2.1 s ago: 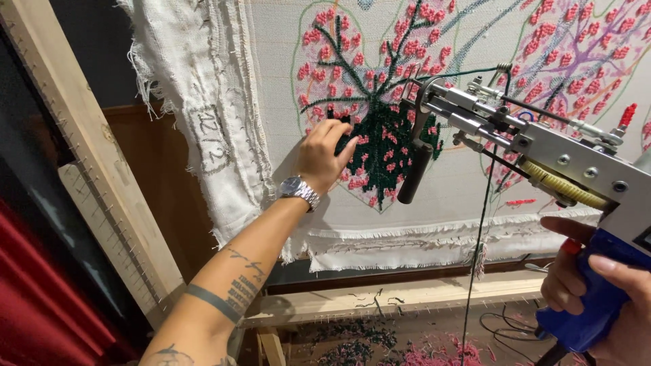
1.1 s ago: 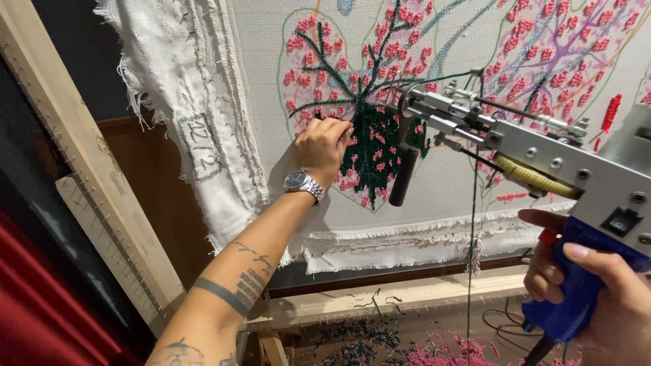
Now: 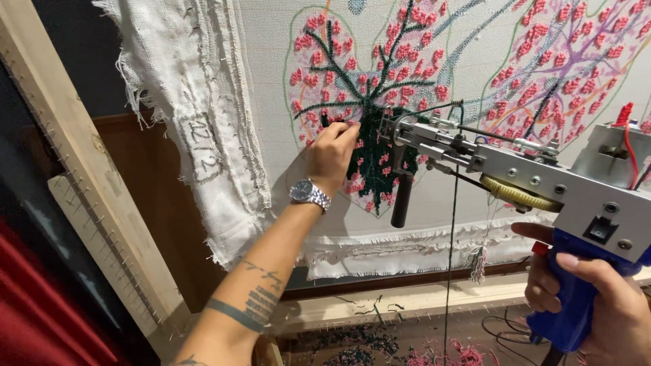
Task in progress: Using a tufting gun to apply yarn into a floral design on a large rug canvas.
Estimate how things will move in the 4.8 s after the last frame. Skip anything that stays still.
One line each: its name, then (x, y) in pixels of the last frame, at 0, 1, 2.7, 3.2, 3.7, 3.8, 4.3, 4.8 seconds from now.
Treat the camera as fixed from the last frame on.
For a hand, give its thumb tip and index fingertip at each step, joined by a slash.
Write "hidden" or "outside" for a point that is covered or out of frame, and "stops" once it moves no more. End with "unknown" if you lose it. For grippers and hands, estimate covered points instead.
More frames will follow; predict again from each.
silver and blue tufting gun: (549, 190) (524, 200) (499, 196) (472, 198) (471, 196) (507, 197) (499, 197) (505, 196)
left hand: (354, 135)/(356, 122) (376, 193)/(374, 186) (386, 215)/(398, 216) stops
right hand: (564, 262)/(527, 239) (553, 268)/(513, 245) (554, 235)/(540, 246) unknown

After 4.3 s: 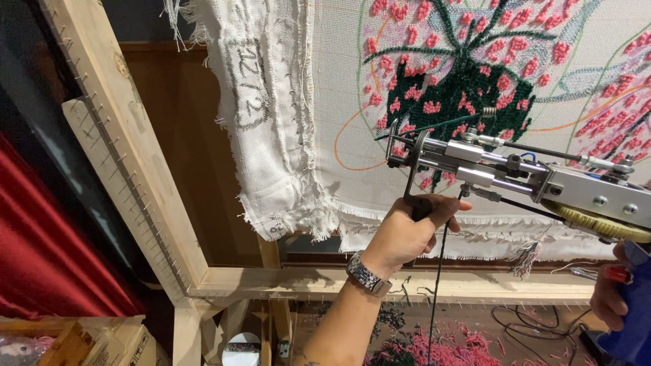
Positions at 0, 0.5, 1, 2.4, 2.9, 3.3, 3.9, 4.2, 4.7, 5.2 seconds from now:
silver and blue tufting gun: (593, 202) (591, 201) (600, 204) outside (634, 198) (610, 189) (544, 193) (545, 194) (555, 187) (566, 182)
left hand: (455, 203)/(469, 208) (457, 204)/(469, 209) (449, 218)/(456, 222) (417, 191)/(423, 193) (412, 199)/(410, 199) (408, 197)/(407, 196) (397, 179)/(398, 190) (398, 177)/(399, 187) (398, 171)/(400, 177) (400, 162)/(397, 151)
right hand: (621, 250)/(622, 291) (633, 277)/(611, 297) (632, 267)/(606, 287) outside/(635, 281) (627, 272)/(620, 273) (603, 260)/(599, 262) (511, 249)/(522, 257) (513, 250)/(526, 259) (518, 240)/(526, 244) (532, 240)/(530, 241)

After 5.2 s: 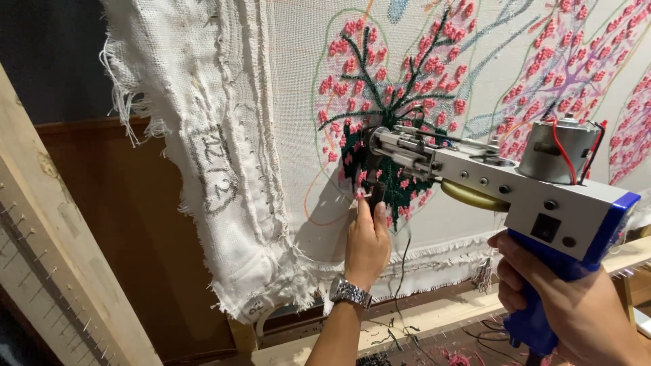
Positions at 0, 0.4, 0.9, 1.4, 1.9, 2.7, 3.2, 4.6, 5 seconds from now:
silver and blue tufting gun: (512, 196) (507, 189) (508, 194) (509, 185) (515, 176) (602, 197) (571, 199) (546, 194) (500, 200)
left hand: (381, 201)/(371, 191) (380, 198)/(377, 200) (381, 197)/(378, 200) (379, 193)/(377, 196) (382, 186)/(378, 188) (464, 211)/(477, 214) (452, 231)/(457, 236) (446, 208)/(445, 210) (423, 194)/(424, 196)
right hand: (505, 244)/(500, 245) (499, 237)/(496, 239) (497, 241)/(496, 241) (500, 234)/(497, 236) (506, 227)/(501, 227) (610, 261)/(578, 248) (586, 254)/(556, 243) (554, 247)/(533, 238) (503, 248)/(499, 247)

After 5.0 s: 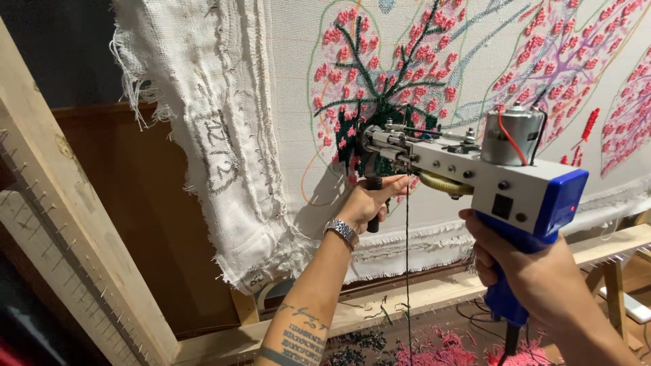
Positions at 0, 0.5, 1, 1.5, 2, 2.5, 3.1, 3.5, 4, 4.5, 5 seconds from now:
silver and blue tufting gun: (476, 183) (478, 197) (479, 197) (483, 195) (483, 183) (481, 174) (485, 169) (489, 159) (518, 167) (564, 180) (556, 182)
left hand: (407, 178)/(411, 181) (397, 185)/(398, 185) (396, 184)/(395, 190) (397, 184)/(395, 189) (396, 173)/(395, 177) (396, 166)/(392, 170) (396, 158)/(397, 162) (399, 152)/(400, 152) (411, 160)/(415, 153) (440, 174)/(453, 172) (441, 196)/(449, 201)
right hand: (472, 226)/(471, 226) (471, 240)/(462, 240) (469, 241)/(460, 241) (472, 239)/(466, 243) (470, 226)/(463, 230) (469, 219)/(463, 224) (471, 213)/(463, 219) (476, 201)/(466, 209) (507, 211)/(486, 204) (566, 230)/(534, 218) (558, 232)/(535, 225)

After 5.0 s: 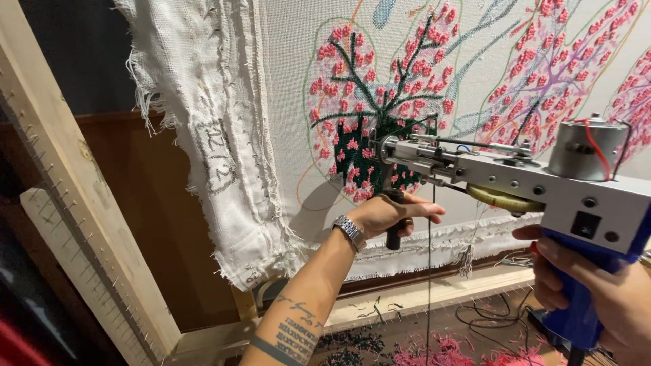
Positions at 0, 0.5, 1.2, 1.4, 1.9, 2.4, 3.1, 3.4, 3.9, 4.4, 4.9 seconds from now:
silver and blue tufting gun: (542, 195) (517, 194) (483, 188) (463, 192) (471, 206) (470, 205) (470, 209) (468, 210) (474, 207) (475, 205) (472, 197)
left hand: (432, 207)/(442, 211) (425, 215)/(427, 220) (413, 196)/(417, 202) (403, 187)/(405, 196) (397, 194)/(391, 206) (396, 193)/(390, 204) (391, 190)/(386, 198) (392, 190)/(387, 200) (393, 190)/(388, 200) (394, 189)/(388, 199) (392, 182)/(389, 192)
right hand: (544, 244)/(524, 237) (521, 241)/(508, 236) (479, 235)/(475, 232) (454, 234)/(456, 239) (458, 249)/(453, 250) (457, 247)/(450, 252) (452, 253)/(448, 255) (450, 252)/(445, 252) (459, 249)/(456, 253) (461, 247)/(458, 250) (458, 241)/(453, 245)

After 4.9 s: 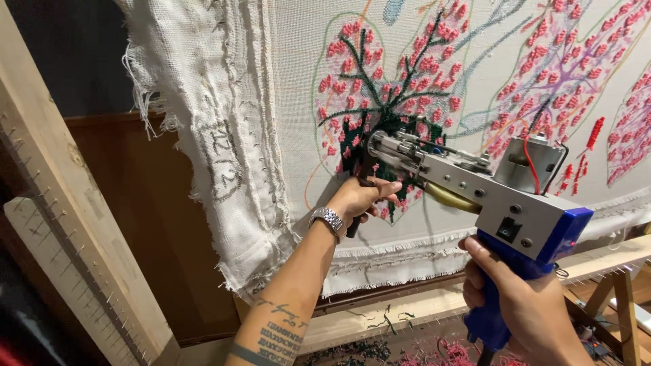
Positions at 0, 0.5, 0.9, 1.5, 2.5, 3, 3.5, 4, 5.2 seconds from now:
silver and blue tufting gun: (486, 200) (493, 196) (490, 189) (532, 203) (550, 245) (527, 231) (530, 234) (554, 230) (517, 205)
left hand: (401, 184)/(396, 194) (403, 176)/(397, 185) (403, 173)/(400, 181) (418, 191)/(427, 181) (435, 244)/(447, 247) (423, 263)/(433, 260) (426, 247)/(427, 260) (404, 225)/(411, 224) (382, 211)/(381, 200)
right hand: (475, 247)/(468, 250) (478, 240)/(472, 243) (480, 235)/(471, 238) (526, 254)/(508, 240) (558, 284)/(543, 273) (551, 276)/(525, 270) (551, 279)/(528, 273) (559, 278)/(543, 268) (513, 254)/(509, 245)

